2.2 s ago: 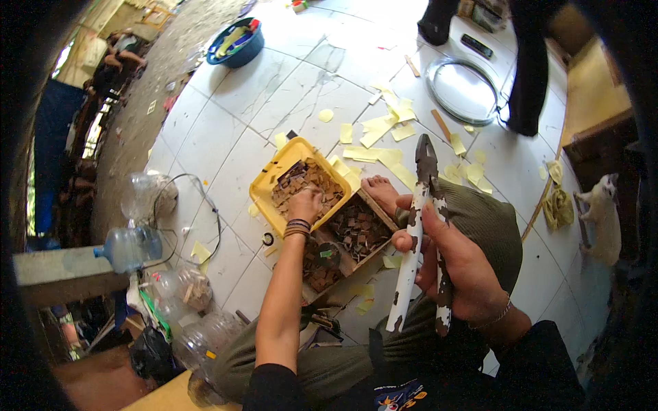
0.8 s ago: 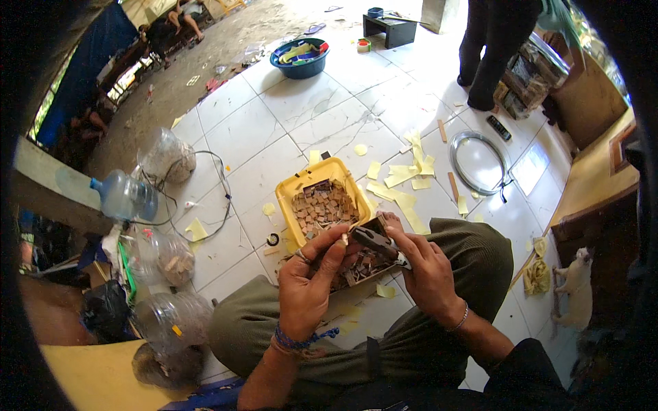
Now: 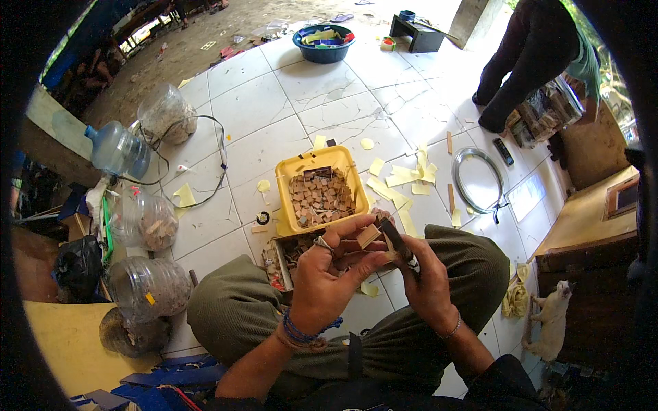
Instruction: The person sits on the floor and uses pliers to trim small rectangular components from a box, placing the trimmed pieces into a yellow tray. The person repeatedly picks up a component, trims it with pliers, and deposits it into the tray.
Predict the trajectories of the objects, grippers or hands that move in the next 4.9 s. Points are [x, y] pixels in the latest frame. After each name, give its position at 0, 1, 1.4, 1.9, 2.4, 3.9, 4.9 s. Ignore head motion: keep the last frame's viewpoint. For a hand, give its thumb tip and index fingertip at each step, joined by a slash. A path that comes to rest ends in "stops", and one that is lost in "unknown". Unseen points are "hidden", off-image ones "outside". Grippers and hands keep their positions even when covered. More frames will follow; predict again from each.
pliers with chipped white handles: [405, 254] [402, 273] [402, 270] [401, 271] [403, 280] [403, 254] [398, 261]
small brown rectangular piece with wire: [368, 236] [352, 264] [353, 261] [353, 260] [354, 265] [336, 247] [330, 252]
left hand: [380, 257]/[369, 218] [360, 281]/[358, 252] [360, 277]/[358, 248] [360, 274]/[358, 248] [360, 276]/[359, 253] [348, 255]/[340, 234] [356, 256]/[347, 232]
right hand: [399, 267]/[398, 233] [395, 289]/[388, 263] [394, 286]/[389, 257] [395, 289]/[391, 261] [399, 299]/[393, 275] [416, 264]/[403, 231] [406, 272]/[396, 243]

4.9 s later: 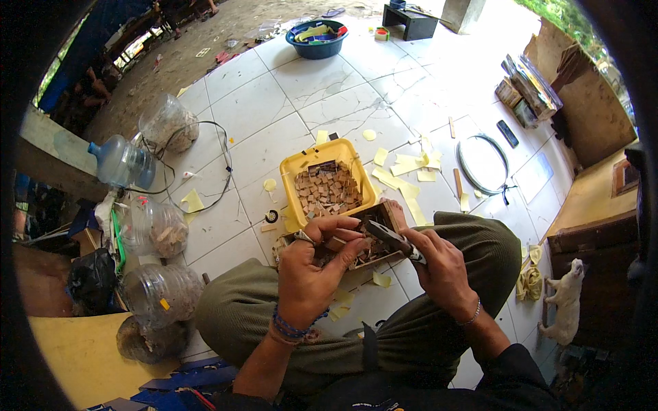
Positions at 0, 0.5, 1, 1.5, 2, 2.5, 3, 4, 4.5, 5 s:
pliers with chipped white handles: [406, 249] [400, 259] [461, 219] [464, 218] [446, 219] [404, 234] [413, 235] [419, 240] [412, 264] [409, 251]
small brown rectangular piece with wire: [335, 244] [319, 260] hidden hidden hidden hidden hidden hidden hidden hidden
small brown rectangular piece with wire: hidden hidden hidden hidden [306, 166] [370, 198] [382, 210] [389, 215] [370, 248] [358, 233]
left hand: [361, 246]/[350, 222] [345, 261]/[337, 231] [372, 239]/[367, 233] [330, 211]/[325, 206] [315, 173]/[310, 170] [376, 214]/[372, 180] [377, 229]/[377, 202] [381, 233]/[377, 202] [362, 261]/[374, 233] [366, 246]/[369, 207]
right hand: [415, 259]/[402, 231] [402, 274]/[395, 258] [468, 212]/[445, 211] [468, 214]/[442, 215] [446, 221]/[424, 214] [409, 253]/[408, 211] [417, 252]/[412, 210] [413, 254]/[413, 216] [406, 289]/[397, 262] [417, 260]/[404, 228]

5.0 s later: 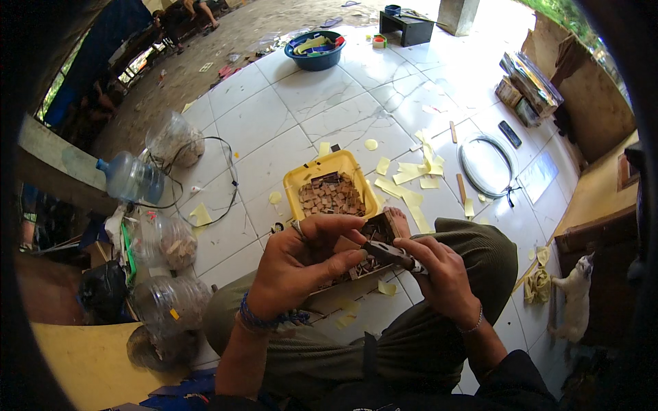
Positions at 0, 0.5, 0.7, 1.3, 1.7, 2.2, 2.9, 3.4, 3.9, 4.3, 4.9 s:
pliers with chipped white handles: [405, 261] [410, 253] [410, 253] [408, 257] [418, 235] [451, 228] [460, 222] [443, 229] [443, 227] [438, 226] [402, 257]
small brown rectangular piece with wire: [347, 247] [341, 241] [340, 241] [346, 235] [333, 246] hidden hidden hidden hidden hidden hidden
small brown rectangular piece with wire: hidden hidden hidden hidden hidden hidden hidden hidden hidden [314, 174] [352, 243]
left hand: [355, 259]/[359, 221] [353, 250]/[356, 220] [354, 250]/[356, 221] [360, 243]/[345, 216] [349, 251]/[345, 234] [366, 246]/[362, 234] [339, 213]/[336, 206] [332, 216]/[334, 203] [332, 212]/[335, 200] [323, 181]/[322, 175] [365, 258]/[352, 225]
right hand: [414, 269]/[398, 239] [419, 264]/[405, 231] [417, 266]/[404, 233] [404, 270]/[399, 240] [415, 258]/[410, 237] [453, 228]/[431, 225] [459, 224]/[436, 224] [441, 230]/[418, 228] [442, 228]/[419, 225] [435, 225]/[416, 224] [411, 263]/[403, 225]

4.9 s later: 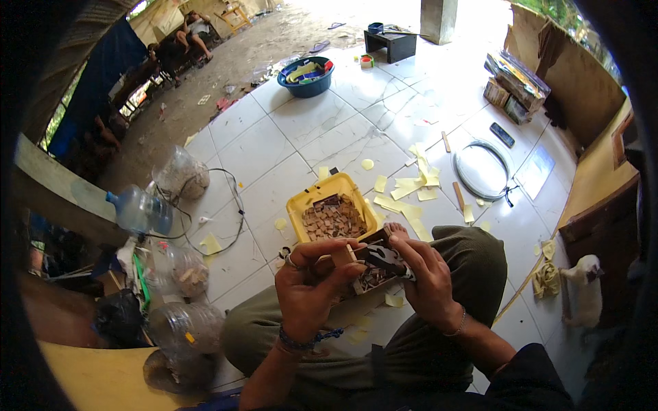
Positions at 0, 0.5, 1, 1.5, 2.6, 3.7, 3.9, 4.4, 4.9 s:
pliers with chipped white handles: [397, 266] [408, 267] [415, 267] [411, 285] [405, 265] [401, 275] [398, 300] [413, 246] [448, 243]
small brown rectangular piece with wire: [343, 256] [354, 270] [364, 270] [345, 285] [337, 267] [329, 265] [327, 275] [324, 277] hidden
left hand: [357, 269]/[342, 241] [368, 288]/[352, 260] [376, 289]/[357, 257] [348, 298]/[348, 269] [348, 275]/[345, 253] [344, 270]/[328, 248] [338, 283]/[323, 256] [341, 278]/[339, 262] [372, 253]/[368, 245]
right hand: [408, 272]/[393, 237] [414, 263]/[401, 238] [418, 264]/[406, 239] [404, 307]/[384, 277] [419, 271]/[390, 241] [397, 292]/[385, 260] [396, 318]/[382, 298] [409, 258]/[401, 241] [449, 233]/[432, 232]

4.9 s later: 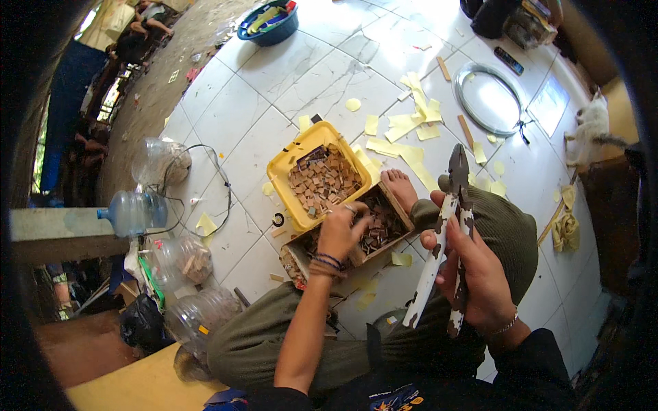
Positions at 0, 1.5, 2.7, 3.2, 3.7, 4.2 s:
pliers with chipped white handles: [454, 221] [401, 226] [399, 251] [396, 256] [387, 272] [392, 252]
small brown rectangular piece with wire: hidden hidden [313, 275] [316, 272] [305, 292] [296, 279]
left hand: [367, 217]/[361, 208] [289, 169]/[298, 160] [325, 296]/[311, 260] [322, 288]/[310, 255] [314, 308]/[310, 267] [309, 292]/[300, 259]
right hand: [455, 211]/[433, 201] [392, 251]/[397, 200] [418, 254]/[386, 226] [397, 263]/[374, 234] [384, 293]/[359, 262] [400, 262]/[366, 231]

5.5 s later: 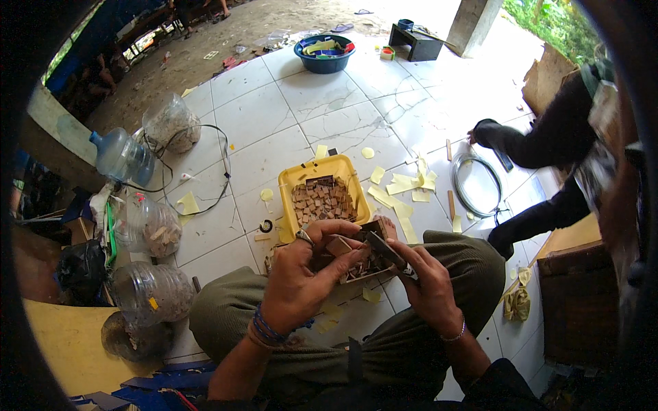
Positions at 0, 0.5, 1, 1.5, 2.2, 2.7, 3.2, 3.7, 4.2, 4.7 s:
pliers with chipped white handles: [401, 264] [401, 263] [405, 262] [402, 264] [401, 264] [397, 267] [389, 298] [455, 240] [453, 240] [443, 239]
small brown rectangular piece with wire: [338, 248] [338, 248] [336, 250] [335, 250] [341, 252] [341, 254] [324, 263] hidden hidden hidden
left hand: [358, 256]/[354, 232] [358, 257]/[354, 238] [356, 254]/[352, 242] [355, 253]/[351, 239] [356, 251]/[357, 242] [355, 255]/[353, 247] [344, 273]/[344, 261] [351, 249]/[354, 240] [323, 216]/[322, 209] [316, 218]/[317, 214]
right hand: [401, 277]/[390, 238] [405, 273]/[391, 237] [405, 273]/[395, 234] [402, 276]/[392, 237] [404, 272]/[394, 236] [397, 277]/[387, 240] [384, 312]/[370, 290] [452, 238]/[437, 225] [450, 241]/[432, 236] [440, 239]/[425, 230]

